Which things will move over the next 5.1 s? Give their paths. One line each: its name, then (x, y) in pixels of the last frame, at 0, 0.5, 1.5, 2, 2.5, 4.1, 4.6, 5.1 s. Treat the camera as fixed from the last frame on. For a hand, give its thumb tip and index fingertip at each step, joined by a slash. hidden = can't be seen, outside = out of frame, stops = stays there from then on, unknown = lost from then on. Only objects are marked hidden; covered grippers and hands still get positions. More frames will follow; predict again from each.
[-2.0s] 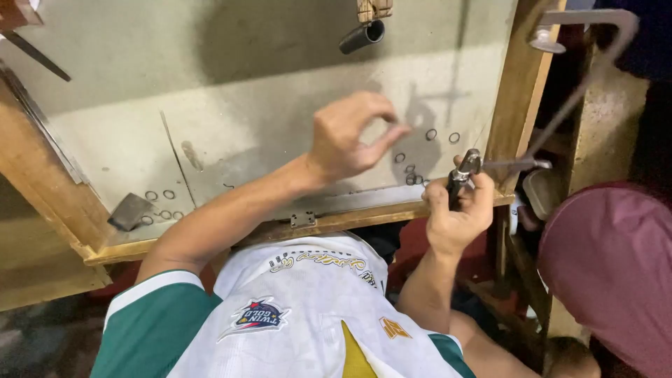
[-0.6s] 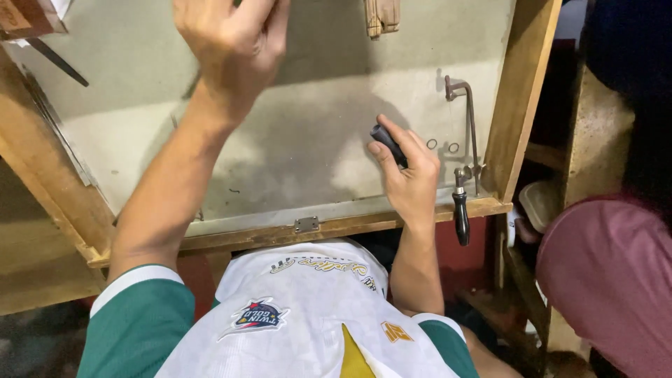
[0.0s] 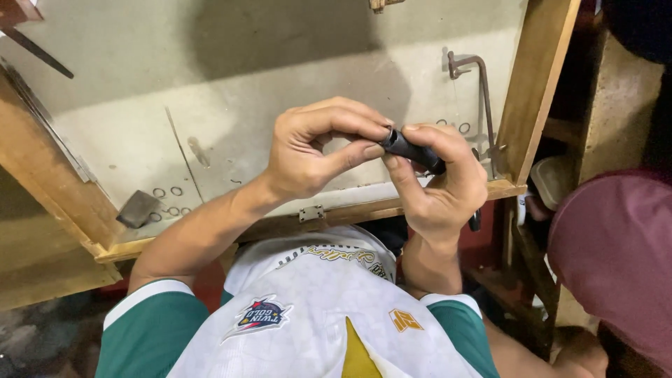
black wire coil: (414, 151) (408, 160) (401, 165) (401, 170) (395, 166) (389, 158) (378, 171) (374, 174)
long thin metal file: hidden hidden hidden hidden hidden hidden (549, 49) (527, 243)
left hand: (382, 150)/(383, 135) (380, 159)/(378, 151) (374, 161)/(374, 156) (371, 165)/(370, 161) (361, 164)/(360, 161) (355, 159)/(354, 150) (348, 169)/(342, 166) (340, 172)/(338, 172)
right hand: (393, 153)/(414, 132) (386, 156)/(407, 144) (381, 158)/(399, 149) (383, 164)/(397, 149) (378, 162)/(397, 146) unknown

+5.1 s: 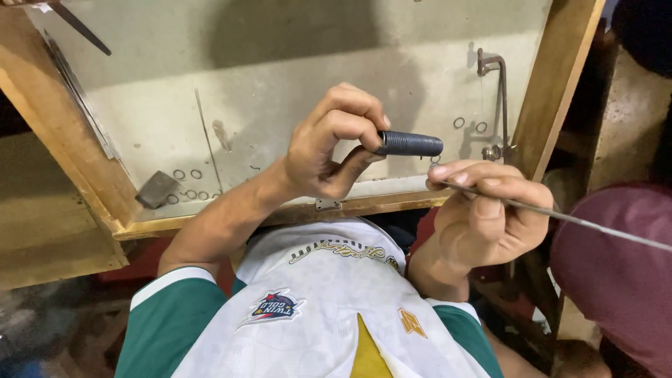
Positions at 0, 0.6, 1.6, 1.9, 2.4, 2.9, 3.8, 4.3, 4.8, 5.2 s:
black wire coil: (411, 144) (411, 139) (413, 118) (412, 118) (410, 118) (410, 118) (402, 120) (407, 151) (397, 173) (389, 177)
long thin metal file: (556, 215) (538, 226) (491, 236) (494, 235) (496, 235) (493, 236) (487, 239) hidden hidden hidden
left hand: (375, 143)/(373, 143) (373, 145)/(374, 145) (381, 130)/(380, 122) (380, 129)/(378, 122) (381, 130)/(379, 124) (380, 130)/(378, 124) (378, 119)/(377, 113) (391, 139)/(386, 135) (388, 149)/(386, 148) (382, 154)/(390, 154)
right hand: (489, 196)/(493, 187) (446, 187)/(471, 189) (410, 148)/(428, 157) (410, 146)/(427, 156) (409, 145)/(427, 153) (407, 146)/(425, 154) (489, 204)/(494, 176) (535, 28)/(531, 14) (597, 34)/(622, 48) (388, 179)/(415, 160)

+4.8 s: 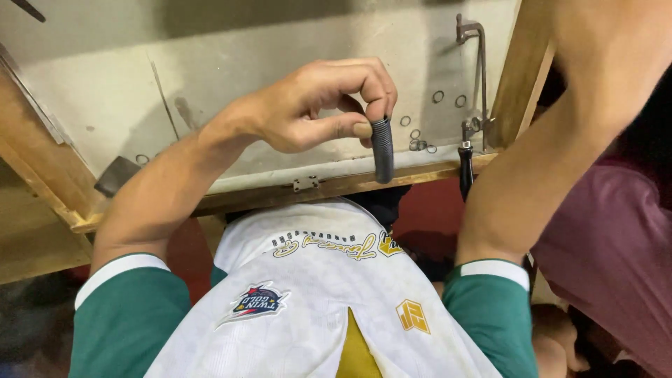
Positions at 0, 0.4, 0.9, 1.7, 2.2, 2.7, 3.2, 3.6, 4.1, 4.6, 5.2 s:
black wire coil: (382, 149) (373, 154) (373, 161) (372, 165) (373, 149) (377, 138) (384, 119) (393, 85) (390, 7) outside outside
small metal ring: hidden hidden (378, 130) (375, 134) (380, 116) (383, 105) hidden hidden hidden hidden hidden
left hand: (372, 123)/(370, 123) (366, 128)/(374, 129) (369, 132)/(370, 134) (365, 141)/(367, 137) (375, 128)/(374, 124) (375, 117)/(374, 107) (367, 29)/(366, 32) (386, 54)/(393, 72) (379, 14)/outside outside outside
right hand: outside/(610, 13) (372, 156)/(401, 136) (372, 159)/(396, 146) (371, 162)/(393, 148) (382, 138)/(394, 128) (381, 130)/(393, 119) (391, 113)/(392, 100) (411, 80)/(393, 77) (390, 44)/(410, 42) outside outside

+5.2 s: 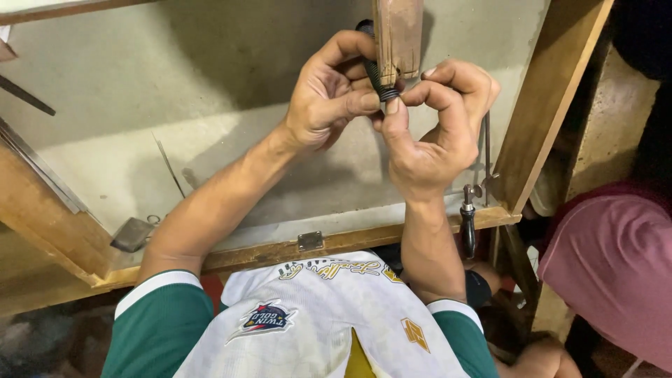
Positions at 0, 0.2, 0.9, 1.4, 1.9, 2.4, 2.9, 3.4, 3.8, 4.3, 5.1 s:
jeweler's saw with black handle: (486, 163) (486, 163) (486, 163) (486, 163) (486, 163) (486, 163) (486, 163) (486, 163) (486, 163) (486, 162) (448, 62)
black wire coil: (376, 69) (375, 70) (377, 81) (382, 89) (384, 91) (386, 90) (385, 89) (380, 81) (377, 71) stops
left hand: (377, 102)/(377, 55) (376, 102)/(369, 56) (378, 103)/(372, 53) (379, 98)/(385, 41) (373, 80)/(386, 39) (373, 78)/(380, 38) (372, 81)/(380, 46) (374, 83)/(380, 44) (379, 91)/(379, 28) (376, 91)/(374, 21) (373, 85)/(376, 14)
right hand: (394, 96)/(405, 99) (394, 96)/(404, 98) (397, 98)/(404, 97) (396, 95)/(403, 95) (397, 93)/(405, 93) (395, 92)/(405, 92) (396, 90)/(404, 93) (396, 90)/(406, 94) (395, 88)/(408, 92) (457, 190)/(485, 183) (406, 142)/(414, 106)

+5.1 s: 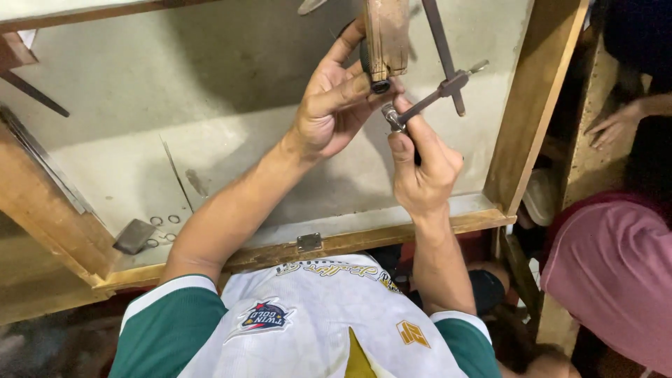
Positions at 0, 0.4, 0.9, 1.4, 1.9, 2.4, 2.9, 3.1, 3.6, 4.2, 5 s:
jeweler's saw with black handle: (439, 68) (445, 76) (439, 85) (442, 79) (438, 94) (440, 98) (425, 124) (421, 124) (399, 123) (399, 123) (394, 121)
black wire coil: (372, 71) (371, 70) (372, 78) stops
right hand: (399, 137)/(406, 105) (401, 127)/(408, 106) (389, 140)/(402, 112) (394, 131)/(403, 107) (396, 127)/(411, 102) (384, 150)/(397, 121) (374, 164)/(390, 141) (375, 164)/(389, 141) (374, 170)/(388, 146) (374, 171)/(390, 145) (371, 166)/(386, 138)

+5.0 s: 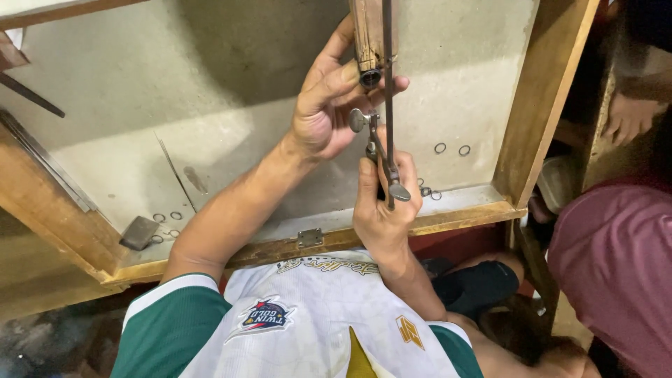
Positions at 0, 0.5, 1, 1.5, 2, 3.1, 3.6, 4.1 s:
jeweler's saw with black handle: (388, 116) (386, 114) (384, 106) (388, 118) (388, 106) (383, 131) (387, 110) (388, 111)
right hand: (367, 163)/(382, 132) (367, 161)/(381, 133) (368, 158)/(383, 127) (370, 173)/(381, 146) (370, 157)/(380, 128) (369, 185)/(381, 159) (367, 158)/(370, 137) (370, 158)/(376, 134)

